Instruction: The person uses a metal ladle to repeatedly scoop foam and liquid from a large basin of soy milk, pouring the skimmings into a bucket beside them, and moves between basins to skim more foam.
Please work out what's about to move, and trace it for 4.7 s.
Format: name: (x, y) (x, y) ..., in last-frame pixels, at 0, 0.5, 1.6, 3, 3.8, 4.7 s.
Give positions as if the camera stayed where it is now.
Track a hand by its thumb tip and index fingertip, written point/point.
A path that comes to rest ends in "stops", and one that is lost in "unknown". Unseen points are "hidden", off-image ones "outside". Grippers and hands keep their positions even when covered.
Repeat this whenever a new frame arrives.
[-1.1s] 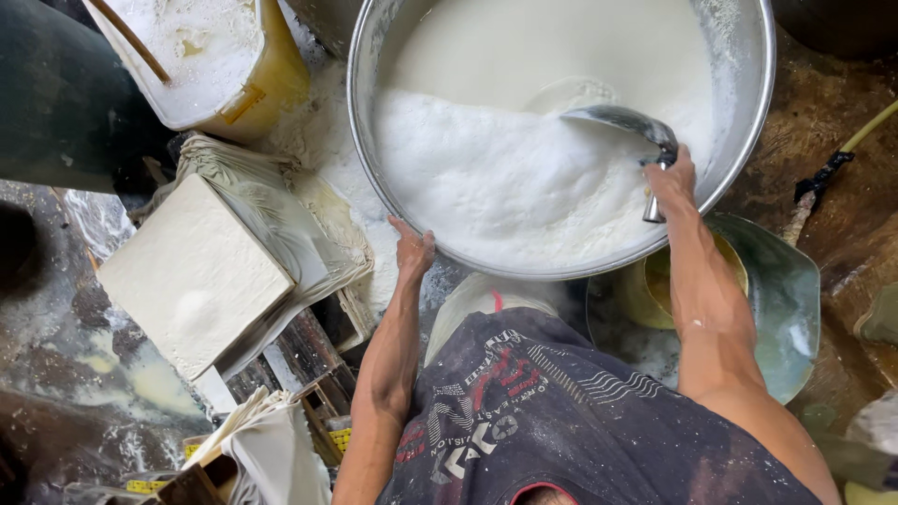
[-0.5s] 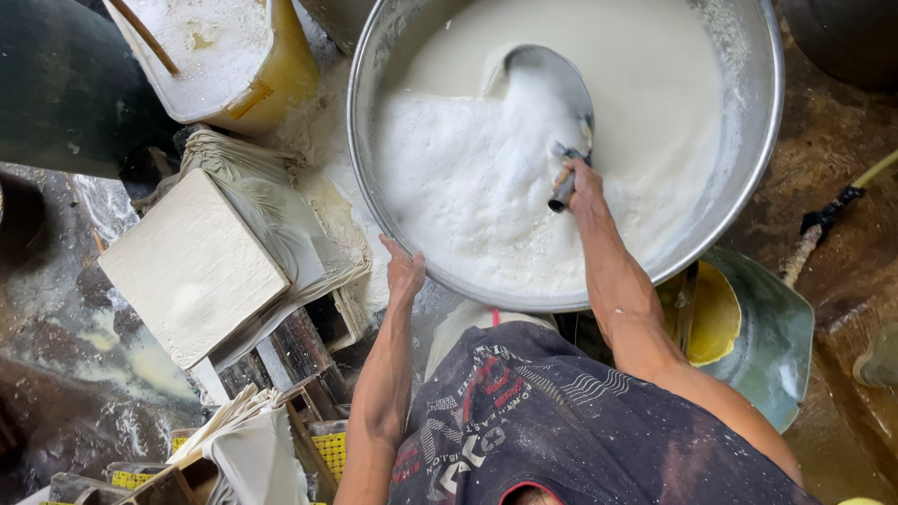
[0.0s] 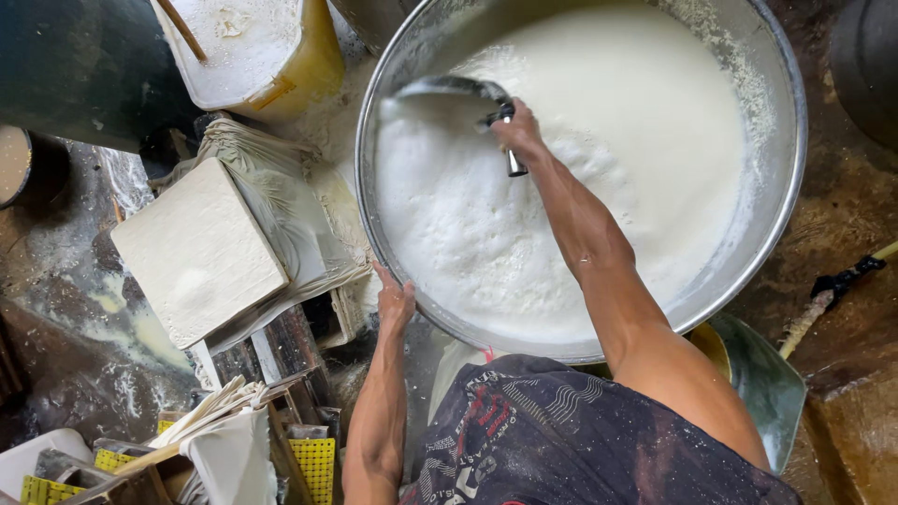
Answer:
large metal ladle: (460, 93) (515, 156) (521, 303) outside outside (780, 453)
left hand: (410, 283)/(368, 261) (416, 275)/(372, 251) (426, 286)/(437, 283) outside (579, 341)/(594, 317) (577, 269)/(590, 268)
right hand: (490, 120)/(498, 102) (538, 177)/(550, 141) (535, 389)/(569, 355) outside outside (655, 477)/(655, 474)

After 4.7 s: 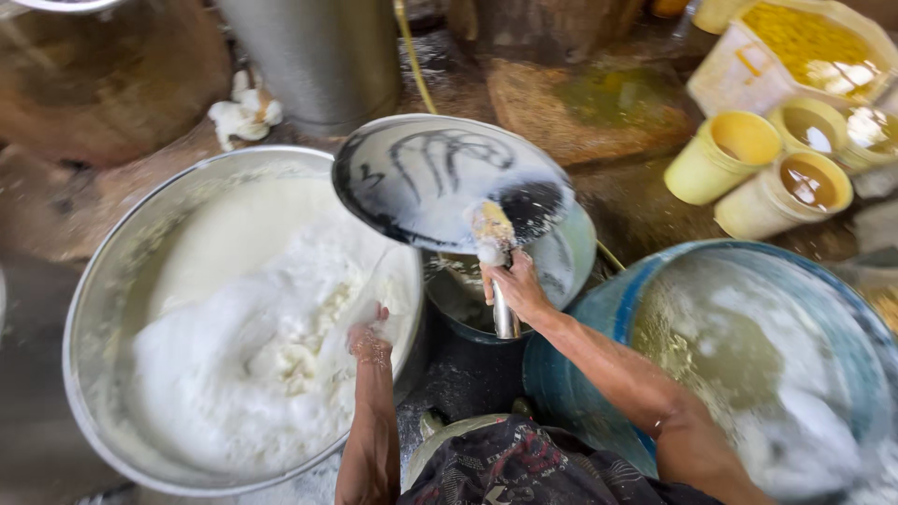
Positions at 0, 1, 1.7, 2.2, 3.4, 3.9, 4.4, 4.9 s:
large metal ladle: (455, 188) (736, 367) (631, 263) (433, 251) (735, 371) (738, 314) (552, 262) (424, 233)
left hand: (353, 305)/(362, 297) (585, 346)/(564, 322) (407, 326)/(396, 316) (350, 341)/(351, 332) (573, 325)/(568, 319) (464, 345)/(464, 343) (318, 452)/(322, 441) (336, 432)/(306, 449)
right hand: (488, 267)/(488, 267) (691, 399)/(689, 405) (657, 343)/(658, 354) (475, 302)/(485, 314) (680, 401)/(677, 408) (730, 380)/(738, 395) (589, 322)/(590, 333) (465, 275)/(471, 280)

